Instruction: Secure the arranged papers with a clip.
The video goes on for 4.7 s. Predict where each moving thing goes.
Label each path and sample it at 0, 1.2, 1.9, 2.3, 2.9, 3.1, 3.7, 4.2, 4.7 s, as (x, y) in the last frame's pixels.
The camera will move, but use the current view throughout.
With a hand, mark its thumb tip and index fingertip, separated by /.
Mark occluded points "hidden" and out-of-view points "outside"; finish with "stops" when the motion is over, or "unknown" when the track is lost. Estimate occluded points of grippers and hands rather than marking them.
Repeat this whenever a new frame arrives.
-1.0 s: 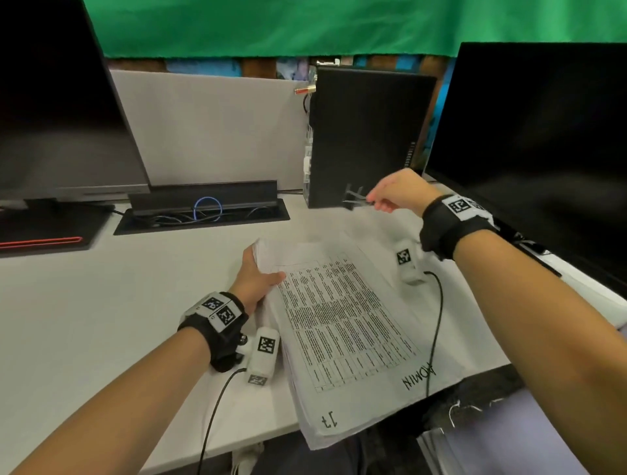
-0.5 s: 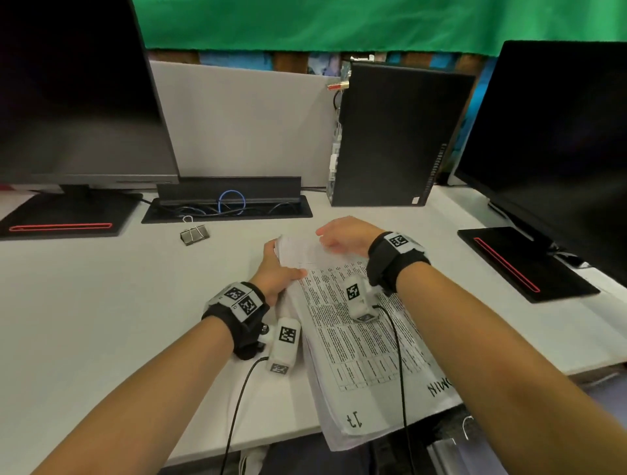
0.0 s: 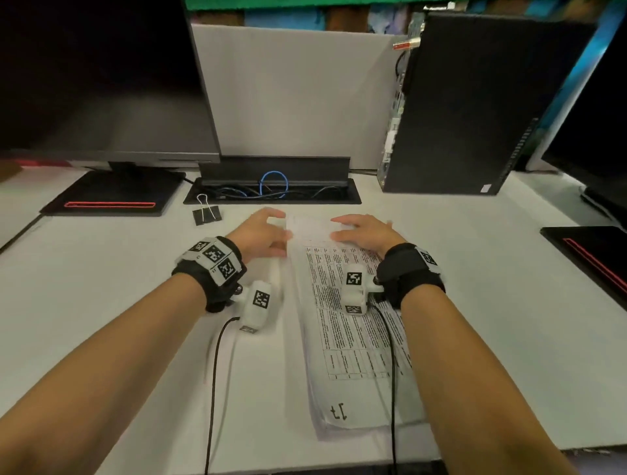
black binder clip: (207, 214) (333, 217) (348, 223) (352, 226) (369, 221) (387, 213) stops
left hand: (289, 234)/(284, 216) (323, 226)/(337, 220) (336, 230)/(330, 227) (341, 234)/(333, 232) (337, 222)/(325, 213) (315, 231)/(274, 214) (326, 242)/(318, 225) (345, 246)/(334, 218) (314, 235)/(320, 235)
right hand: (329, 233)/(331, 221) (333, 217)/(317, 210) (346, 192)/(339, 214) (346, 194)/(346, 217) (373, 195)/(368, 213) (390, 197)/(385, 211) (391, 201)/(385, 204) stops

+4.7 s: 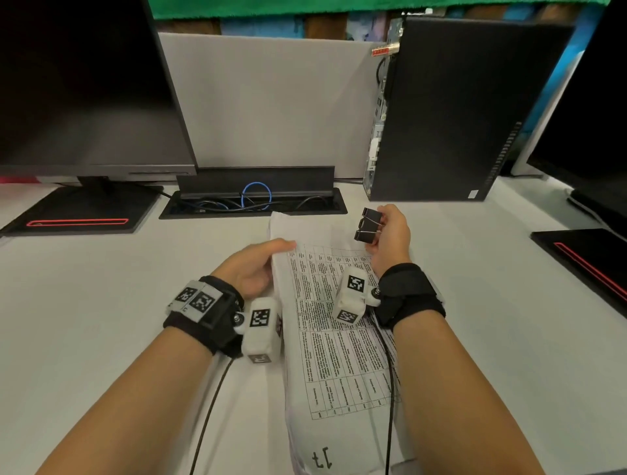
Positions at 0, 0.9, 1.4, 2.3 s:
stack of printed papers: (336, 333) (502, 376) hidden (291, 262)
black binder clip: (368, 225) outside hidden (277, 50)
left hand: (297, 248)/(303, 248) (385, 60)/(421, 1) unknown
right hand: (377, 211)/(373, 214) outside unknown

